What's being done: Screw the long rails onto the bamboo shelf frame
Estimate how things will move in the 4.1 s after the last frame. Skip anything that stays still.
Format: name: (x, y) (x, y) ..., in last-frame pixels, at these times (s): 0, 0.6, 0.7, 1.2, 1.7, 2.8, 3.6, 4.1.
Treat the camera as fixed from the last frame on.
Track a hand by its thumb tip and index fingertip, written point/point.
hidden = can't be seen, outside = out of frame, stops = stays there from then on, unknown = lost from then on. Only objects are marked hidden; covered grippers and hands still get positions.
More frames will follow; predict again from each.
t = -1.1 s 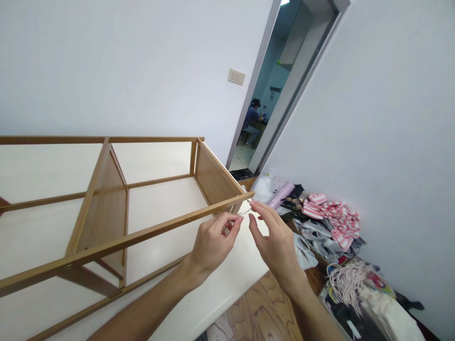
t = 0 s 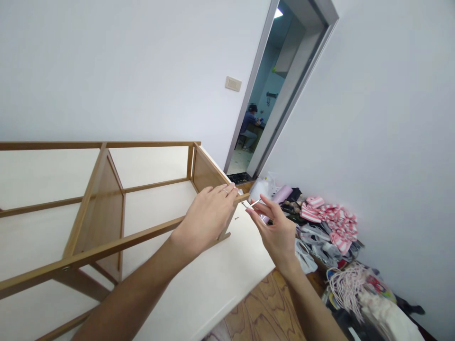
metal hex key: (252, 205) (250, 206) (248, 206) (243, 203) (247, 199) (234, 210) (250, 202) (240, 209)
right hand: (249, 210)/(258, 195) (247, 209)/(250, 204) (245, 211)/(248, 207) (241, 209)/(241, 204) (249, 199)/(262, 186) (234, 219)/(232, 213) (256, 202)/(254, 200) (231, 219)/(231, 217)

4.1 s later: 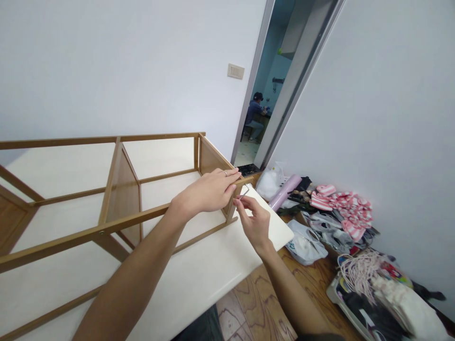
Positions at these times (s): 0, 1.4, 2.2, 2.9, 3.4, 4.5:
bamboo shelf frame: (121, 197) (118, 198) (110, 204) (123, 199) (129, 197) (125, 199)
metal hex key: (245, 191) (243, 189) (243, 189) (246, 180) (251, 183) (247, 189)
left hand: (234, 184)/(241, 174) (235, 184)/(240, 174) (234, 216)/(237, 203) (247, 185)/(247, 177) (242, 192)/(246, 171) (239, 188)/(245, 171)
right hand: (236, 201)/(237, 199) (238, 196)/(237, 191) (240, 188)/(241, 188) (249, 182)/(242, 177) (258, 174)/(251, 175) (244, 197)/(244, 201)

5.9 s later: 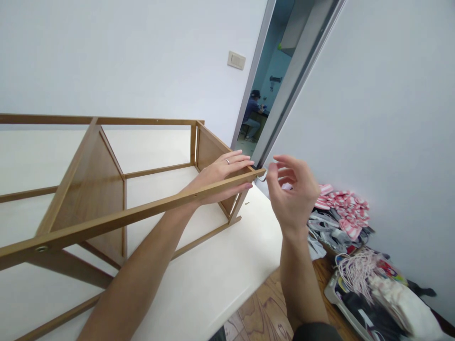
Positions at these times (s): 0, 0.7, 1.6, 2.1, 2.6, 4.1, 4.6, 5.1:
metal hex key: (264, 178) (259, 185) (254, 183) (256, 185) (257, 181) (259, 176) (265, 178) (261, 183)
right hand: (273, 164)/(273, 158) (266, 188)/(263, 187) (247, 189)/(246, 188) (247, 194)/(243, 198) (248, 189)/(243, 187) (269, 168)/(267, 166) (277, 167)/(279, 167) (260, 189)/(262, 191)

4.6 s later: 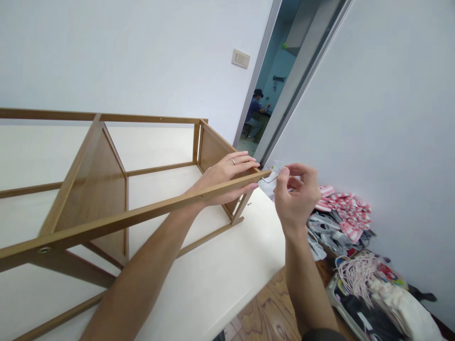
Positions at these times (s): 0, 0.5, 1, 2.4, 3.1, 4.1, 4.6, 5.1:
metal hex key: (271, 180) (266, 185) (264, 187) (262, 188) (261, 181) (255, 186) stops
right hand: (284, 169)/(285, 169) (265, 191)/(266, 194) (256, 193)/(255, 204) (247, 196)/(249, 196) (246, 190)/(246, 185) (251, 188)/(252, 184) (261, 177)/(259, 179) (263, 184)/(260, 183)

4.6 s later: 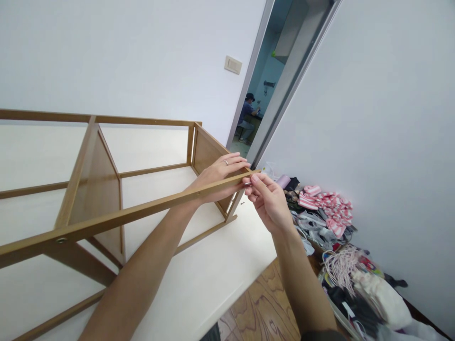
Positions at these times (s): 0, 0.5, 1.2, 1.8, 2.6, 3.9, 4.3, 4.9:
bamboo shelf frame: (96, 191) (95, 191) (99, 194) (93, 208) (93, 208) (91, 193) (100, 172) (111, 172)
left hand: (246, 183)/(250, 168) (247, 182)/(250, 167) (246, 188)/(243, 161) (211, 266)/(212, 257) outside unknown
right hand: (252, 176)/(250, 177) (253, 182)/(251, 181) (245, 199)/(247, 194) (235, 213)/(235, 214) outside (220, 195)/(229, 199) (214, 176)/(220, 172) (192, 178)/(197, 174)

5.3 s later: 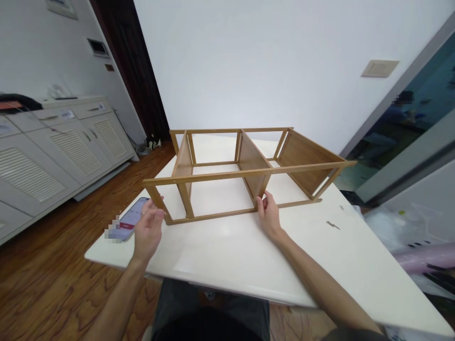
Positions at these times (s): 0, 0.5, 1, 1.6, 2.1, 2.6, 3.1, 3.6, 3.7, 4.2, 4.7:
metal hex key: hidden hidden hidden (220, 236) (221, 238) (220, 240) (220, 242) (220, 244) (222, 249) (227, 249) (230, 253)
left hand: (162, 209)/(163, 217) (178, 221)/(178, 229) (203, 230)/(202, 230) (217, 235)/(216, 232) (216, 240)/(217, 238) (218, 244)/(217, 239) (218, 244)/(218, 242) (218, 245)/(218, 243) (218, 245)/(218, 243) (220, 244)/(220, 241) (222, 244)/(221, 243)
right hand: (258, 197)/(259, 192) (267, 192)/(269, 186) (239, 214)/(238, 206) (227, 233)/(226, 231) (223, 240)/(222, 239) (222, 242)/(222, 242) (222, 245)/(221, 245) (221, 245)/(221, 246) (219, 244)/(221, 247) (221, 238)/(221, 242) (223, 240)/(223, 246)

